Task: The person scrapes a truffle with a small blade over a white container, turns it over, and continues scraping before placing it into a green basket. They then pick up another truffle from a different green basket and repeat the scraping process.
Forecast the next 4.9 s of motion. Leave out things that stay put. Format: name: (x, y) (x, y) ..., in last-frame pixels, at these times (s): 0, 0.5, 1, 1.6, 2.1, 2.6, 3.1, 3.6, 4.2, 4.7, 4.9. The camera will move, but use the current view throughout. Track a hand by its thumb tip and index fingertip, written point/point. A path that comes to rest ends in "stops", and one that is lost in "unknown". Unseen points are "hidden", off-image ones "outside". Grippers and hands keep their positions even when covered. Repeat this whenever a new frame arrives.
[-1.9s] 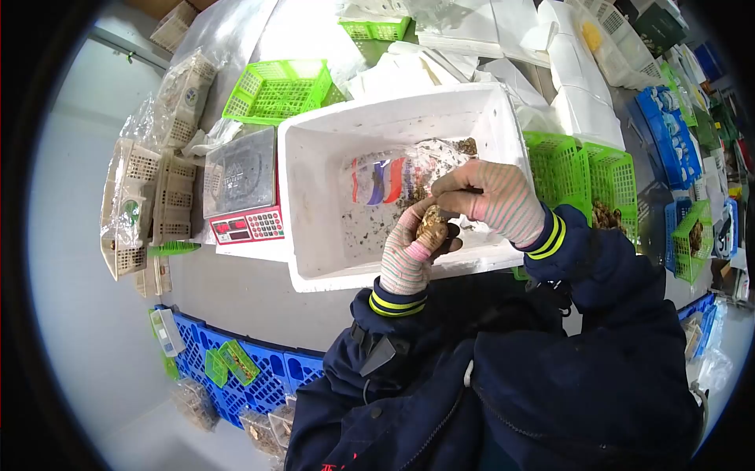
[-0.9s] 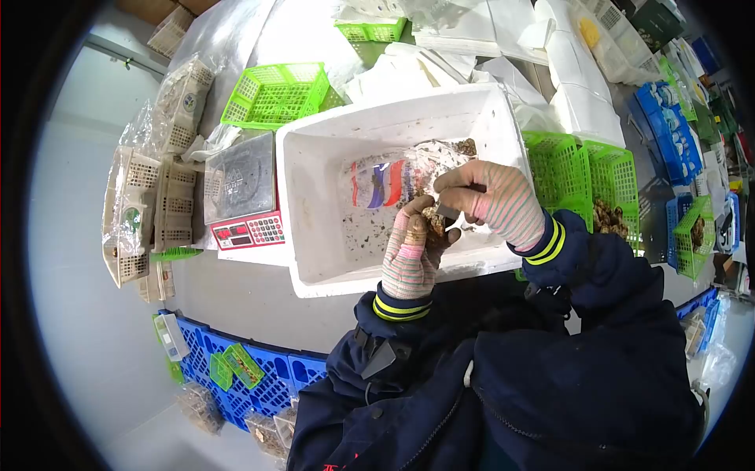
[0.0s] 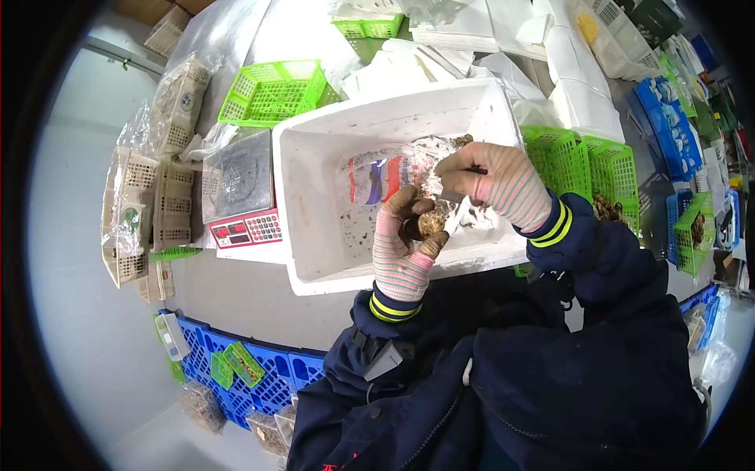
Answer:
small metal blade: (452, 197) (447, 204) (441, 206) (440, 203) (439, 203) (440, 202) (435, 215) (434, 212) (440, 193) (441, 188) (439, 213)
left hand: (448, 236)/(410, 187) (441, 239)/(395, 193) (432, 229)/(405, 197) (426, 230)/(396, 188) (424, 229)/(399, 194) (435, 223)/(405, 192) (447, 232)/(411, 191) (448, 232)/(412, 189) (446, 233)/(411, 189) (444, 232)/(408, 187) (439, 234)/(411, 186)
right hand: (444, 185)/(445, 177) (438, 189)/(440, 187) (433, 192)/(433, 187) (434, 193)/(436, 184) (431, 182)/(435, 183) (432, 186)/(436, 185) (431, 201)/(430, 190) (429, 203)/(428, 193) (436, 184)/(436, 176) (435, 179)/(435, 174) (431, 197)/(430, 193)

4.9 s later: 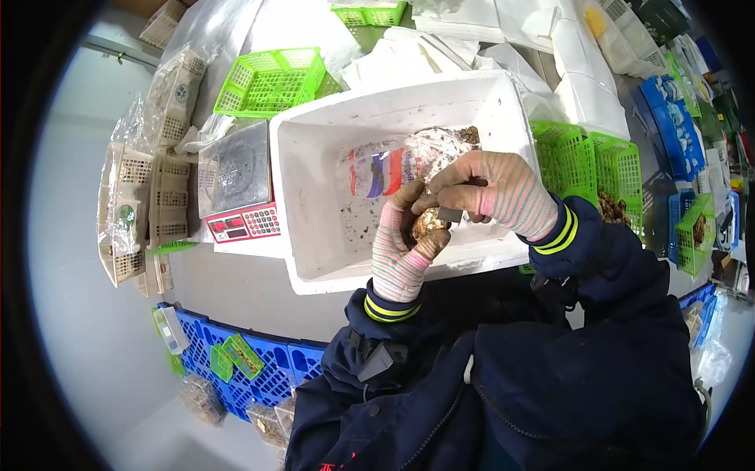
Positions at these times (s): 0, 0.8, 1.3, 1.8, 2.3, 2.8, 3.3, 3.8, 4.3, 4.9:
small metal blade: (449, 214) (533, 284) (629, 227) (639, 229) (573, 211) (453, 214) (439, 193) (446, 192) (445, 189) (448, 202)
brown truffle: (428, 225) (577, 211) (620, 208) (611, 175) stops
brown truffle: hidden hidden (556, 245) (559, 226) (537, 234) (417, 225) (424, 208) (428, 210) stops
left hand: (448, 235)/(418, 183) (527, 264)/(540, 221) (551, 254)/(556, 226) (558, 233)/(561, 215) (523, 235)/(535, 206) (394, 262)/(406, 200) (404, 215)/(424, 185) (420, 214)/(428, 184) (422, 213)/(432, 187) (431, 220)/(427, 187)
right hand: (442, 198)/(440, 193) (537, 267)/(528, 264) (637, 221)/(631, 218) (645, 220)/(637, 215) (581, 203)/(567, 192) (458, 200)/(455, 201) (440, 185)/(443, 183) (443, 187)/(448, 169) (444, 183)/(452, 174) (447, 189)/(451, 175)

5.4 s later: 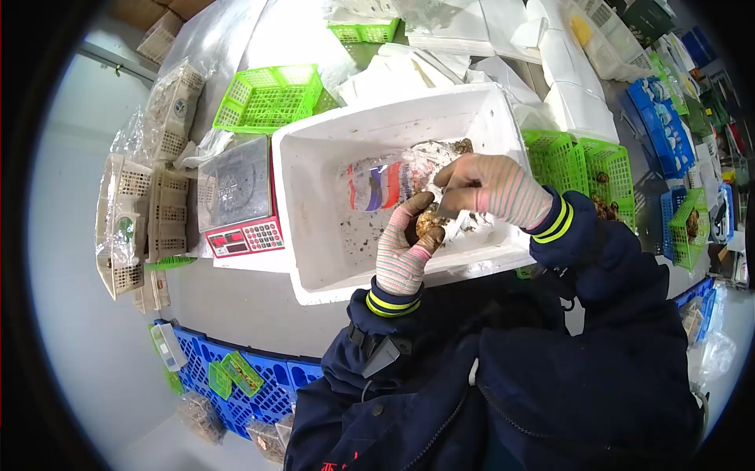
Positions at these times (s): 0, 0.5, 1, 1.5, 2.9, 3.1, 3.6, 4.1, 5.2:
left hand: (442, 231)/(428, 195) (440, 232)/(430, 197) (438, 224)/(428, 195) (436, 228)/(426, 196) (431, 234)/(424, 199) (434, 231)/(424, 198) (434, 229)/(426, 198) (429, 231)/(429, 199) (421, 214)/(432, 194)
right hand: (448, 209)/(457, 201) (450, 212)/(458, 203) (449, 210)/(454, 204) (450, 192)/(452, 180) (449, 207)/(455, 197) (449, 212)/(456, 200) (448, 206)/(452, 194) (452, 208)/(456, 197) (457, 179)/(455, 169)

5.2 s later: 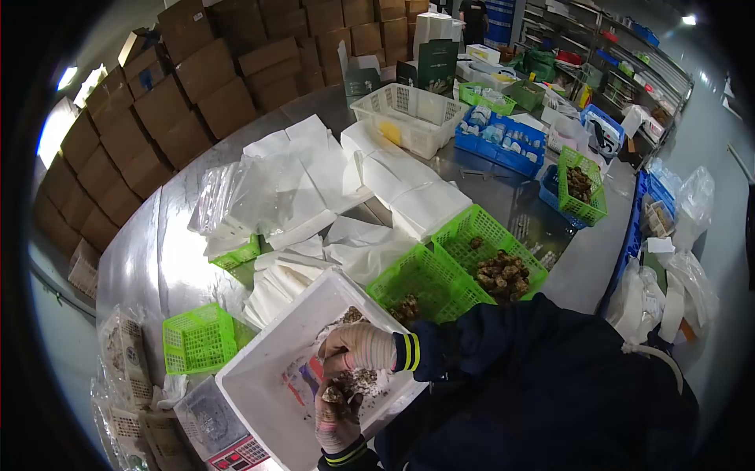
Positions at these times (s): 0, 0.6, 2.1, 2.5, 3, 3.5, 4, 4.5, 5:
brown truffle: (336, 392) (329, 398) (332, 399) (333, 399) (334, 400) (333, 401) (331, 400) (329, 400) (338, 415)
left hand: (321, 400)/(326, 380) (331, 403)/(324, 383) (335, 399)/(323, 382) (338, 401)/(324, 384) (341, 402)/(324, 385) (341, 402)/(325, 386) (336, 402)/(325, 385) (327, 404)/(327, 384) (318, 419)/(345, 393)
right hand: (327, 369)/(326, 360) (337, 389)/(336, 379) (333, 385)/(332, 376) (326, 384)/(329, 375) (328, 385)/(332, 374) (324, 388)/(333, 376) (331, 392)/(335, 380) (330, 387)/(332, 376) (331, 397)/(333, 387)

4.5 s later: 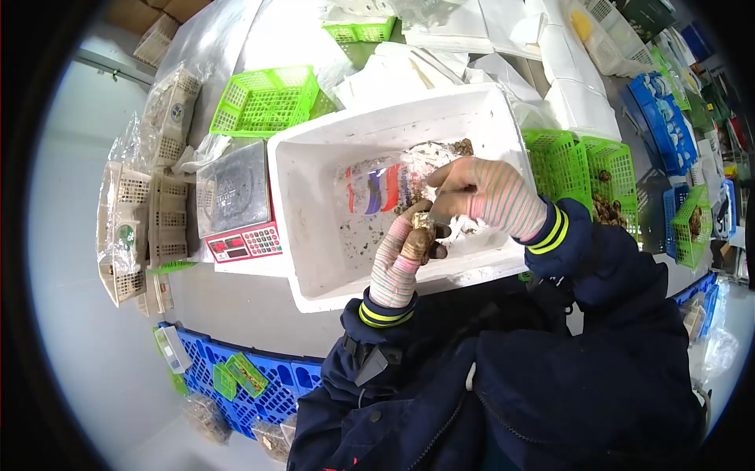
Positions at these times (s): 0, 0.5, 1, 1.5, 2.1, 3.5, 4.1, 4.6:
small metal blade: (440, 217) (444, 230) (443, 228) (437, 228) (433, 229) hidden (572, 233) (430, 224)
brown truffle: (422, 227) (428, 255) (422, 230) (418, 231) (415, 230) hidden hidden hidden
brown truffle: hidden hidden hidden hidden hidden (525, 205) (555, 211) (425, 241)
left hand: (422, 232)/(427, 206) (406, 249)/(446, 230) (418, 235)/(424, 205) (423, 236)/(419, 208) (423, 234)/(416, 207) (586, 279)/(576, 267) (557, 220)/(542, 188) (433, 244)/(419, 211)
right hand: (440, 212)/(446, 200) (442, 226)/(449, 216) (444, 224)/(451, 213) (439, 226)/(447, 209) (435, 223)/(441, 209) (527, 208)/(527, 203) (583, 212)/(571, 213) (428, 218)/(434, 203)

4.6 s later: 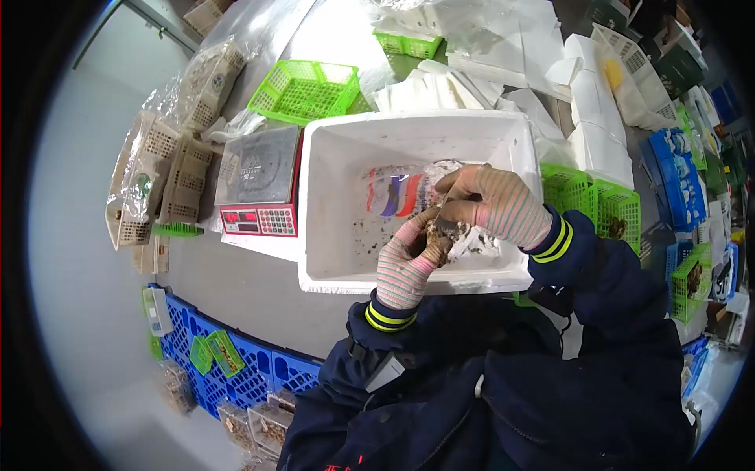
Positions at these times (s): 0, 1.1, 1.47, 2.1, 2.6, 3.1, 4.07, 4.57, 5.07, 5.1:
small metal blade: (446, 223) (431, 223) (442, 211) (446, 223) (451, 230) (452, 218) (602, 254) (632, 262) stops
brown truffle: (438, 239) (423, 238) (427, 234) (433, 231) (435, 238) (433, 238) (557, 306) hidden hidden hidden
left hand: (444, 243)/(437, 211) (438, 243)/(426, 222) (442, 244)/(428, 217) (433, 236)/(431, 210) (445, 250)/(440, 215) (441, 251)/(436, 223) (554, 314)/(537, 252) (540, 267)/(544, 255) (543, 234)/(544, 224) (546, 235)/(547, 224)
right hand: (445, 216)/(452, 205) (430, 219)/(443, 208) (440, 208)/(449, 199) (444, 217)/(451, 207) (448, 223)/(454, 210) (452, 212)/(458, 203) (572, 289)/(557, 286) (637, 259)/(631, 257) stops

